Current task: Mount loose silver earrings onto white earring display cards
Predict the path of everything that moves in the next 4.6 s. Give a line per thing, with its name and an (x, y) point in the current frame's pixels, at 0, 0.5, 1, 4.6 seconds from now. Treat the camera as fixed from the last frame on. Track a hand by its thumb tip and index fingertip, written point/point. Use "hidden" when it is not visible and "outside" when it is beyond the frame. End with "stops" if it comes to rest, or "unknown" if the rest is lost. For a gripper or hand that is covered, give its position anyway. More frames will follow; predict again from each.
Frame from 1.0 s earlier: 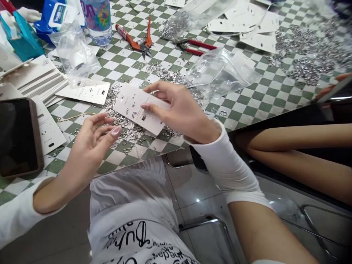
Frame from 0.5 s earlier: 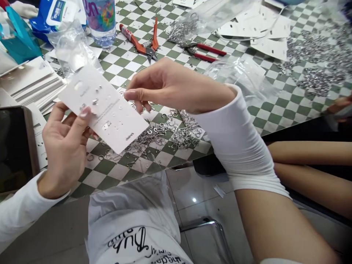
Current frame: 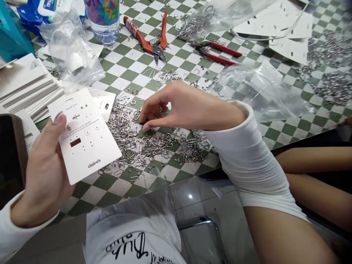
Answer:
white Claire's earring display card: (85, 136) (86, 133) (92, 139) (97, 146)
left hand: (66, 112)/(83, 113) (84, 116)/(83, 114) (92, 124)/(87, 116) (102, 133)/(95, 118)
right hand: (141, 130)/(145, 129) (138, 134)/(141, 136) (139, 128)/(140, 131) unknown

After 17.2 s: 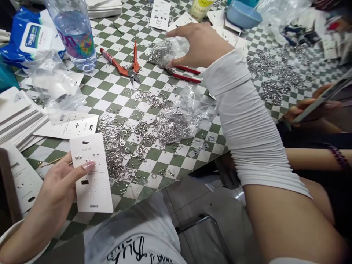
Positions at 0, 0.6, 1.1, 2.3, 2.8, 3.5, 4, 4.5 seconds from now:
white Claire's earring display card: (91, 173) (92, 175) (97, 175) (98, 175) stops
orange-handled pliers: (130, 73) (130, 73) (130, 73) (130, 73) (130, 73) (130, 73) (135, 65) (120, 48)
clear water bottle with colorful label: (74, 33) (74, 33) (74, 33) (60, 22) (45, 13) stops
left hand: (98, 158)/(94, 147) (98, 161)/(93, 165) (102, 159)/(97, 147) (100, 158)/(100, 149) stops
right hand: (166, 70)/(165, 36) (165, 71)/(162, 56) (129, 145)/(108, 116) (58, 45)/(64, 17) (105, 68)/(110, 46) (93, 30)/(88, 36) (117, 53)/(130, 44) (106, 29)/(109, 29)

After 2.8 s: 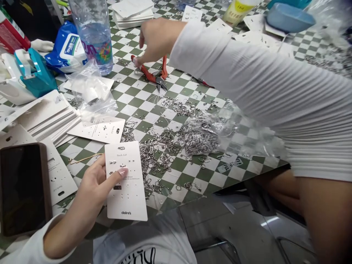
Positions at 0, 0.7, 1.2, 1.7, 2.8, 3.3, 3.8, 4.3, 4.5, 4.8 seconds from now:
orange-handled pliers: (157, 78) (157, 78) (165, 70) (151, 53) stops
red-handled cutters: (202, 82) (202, 82) (202, 82) (202, 82) (202, 82) (220, 77) (215, 96) stops
long plastic bag of silver parts: (205, 61) (205, 61) (205, 61) (205, 61) (244, 55) (239, 44) (244, 47) (239, 62) stops
left hand: (129, 165)/(126, 154) (129, 165)/(127, 155) (129, 163)/(126, 153) (131, 161)/(125, 154) (130, 163)/(119, 151) (129, 163)/(119, 150) (132, 164)/(120, 149) (134, 162)/(120, 150) stops
right hand: (135, 73)/(141, 52) (128, 36)/(122, 42) (148, 58)/(162, 49) (139, 35)/(141, 35) (228, 47)/(230, 47) (223, 74)/(220, 70) (219, 67)/(222, 68) (199, 41)/(199, 38) (183, 62)/(186, 49) (178, 70)/(175, 52)

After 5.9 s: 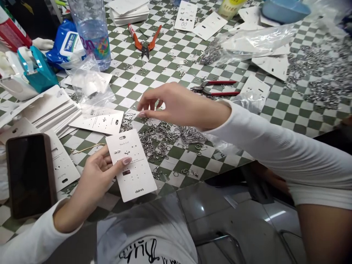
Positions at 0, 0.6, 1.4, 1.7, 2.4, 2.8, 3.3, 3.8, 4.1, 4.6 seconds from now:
white Claire's earring display card: (131, 165) (128, 161) (111, 142) (119, 146) (116, 146) (119, 146) (118, 141) (116, 139) (118, 143) (130, 153)
silver stud earring: hidden hidden (120, 146) (124, 151) (125, 151) (128, 154) (130, 142) (129, 142) (130, 142) (141, 157)
small silver earring: hidden hidden hidden hidden hidden hidden hidden hidden (153, 169) (134, 172)
left hand: (132, 154)/(128, 146) (122, 144)/(124, 141) (124, 151)/(107, 123) (128, 154)/(117, 132) (124, 150)/(110, 125) (131, 154)/(115, 126) (126, 151)/(103, 124) (126, 150)/(109, 132) (126, 150)/(111, 135) (130, 155)/(121, 141)
right hand: (138, 117)/(137, 115) (167, 162)/(157, 152) (135, 157)/(122, 153) (129, 155)/(127, 151) (133, 154)/(127, 151) (136, 149)/(131, 150) (150, 186)/(152, 181) (144, 188)/(149, 187) (160, 166)/(157, 171) (140, 179)/(135, 181)

